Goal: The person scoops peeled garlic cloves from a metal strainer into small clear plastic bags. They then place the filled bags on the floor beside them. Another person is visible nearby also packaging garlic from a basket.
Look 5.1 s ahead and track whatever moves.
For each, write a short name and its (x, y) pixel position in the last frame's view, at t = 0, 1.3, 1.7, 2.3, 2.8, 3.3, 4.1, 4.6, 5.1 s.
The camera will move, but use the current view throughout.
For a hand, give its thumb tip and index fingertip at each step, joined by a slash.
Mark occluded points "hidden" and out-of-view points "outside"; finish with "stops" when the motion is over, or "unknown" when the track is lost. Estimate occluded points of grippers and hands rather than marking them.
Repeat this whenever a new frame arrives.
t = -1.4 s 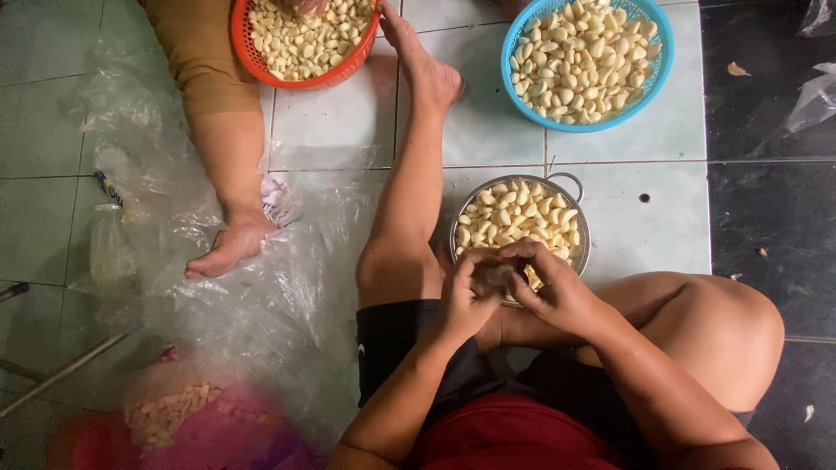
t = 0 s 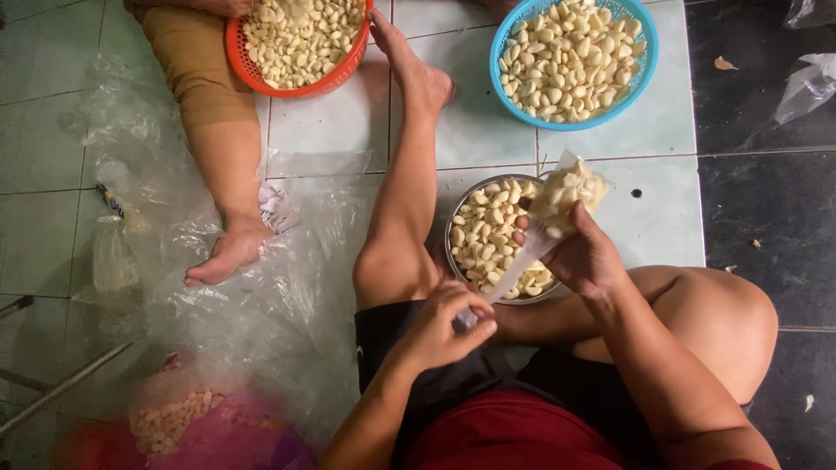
clear plastic bag: (549, 215) (581, 170) (569, 171) (574, 174) (575, 174) (568, 182) (559, 187) (550, 199) (526, 210)
metal strainer of garlic: (504, 239) (512, 238) (515, 238) (516, 239) (515, 238) (519, 238) stops
left hand: (495, 324)/(490, 310) (449, 211)/(450, 206) (450, 210)/(453, 205) (450, 209)/(454, 204) (450, 205)/(454, 204) (453, 207)/(457, 201) stops
right hand: (580, 204)/(531, 200) (596, 175)/(632, 127) (597, 164)/(645, 120) (619, 160)/(664, 117) (602, 170)/(649, 124) (605, 182)/(650, 134) (591, 183)/(628, 136) (596, 162)/(613, 153) (585, 171)/(581, 172)

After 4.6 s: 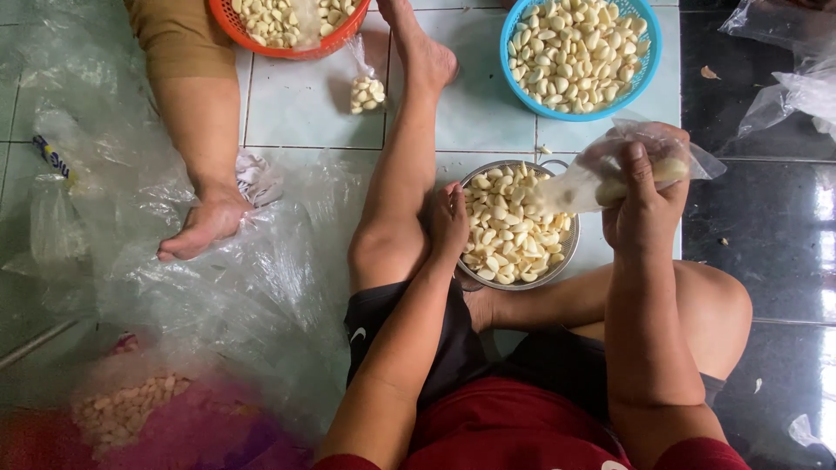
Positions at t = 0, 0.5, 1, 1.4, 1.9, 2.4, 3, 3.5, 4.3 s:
clear plastic bag: (624, 170) (605, 178) (612, 149) (723, 109) (511, 182) (262, 196) stops
left hand: (457, 188)/(458, 184) (458, 188)/(458, 184) (460, 189)/(461, 184) (467, 191)/(461, 185) (471, 211)/(470, 204) (329, 193)/(280, 213) (471, 235)/(438, 208) (471, 231)/(454, 207) (471, 252)/(451, 222)
right hand: (632, 144)/(645, 137) (630, 150)/(621, 152) (682, 114)/(639, 112) (786, 99)/(776, 79) (544, 166)/(527, 164) (612, 137)/(635, 121) (521, 171)/(519, 149) (548, 152)/(556, 144) (539, 201)/(535, 180)

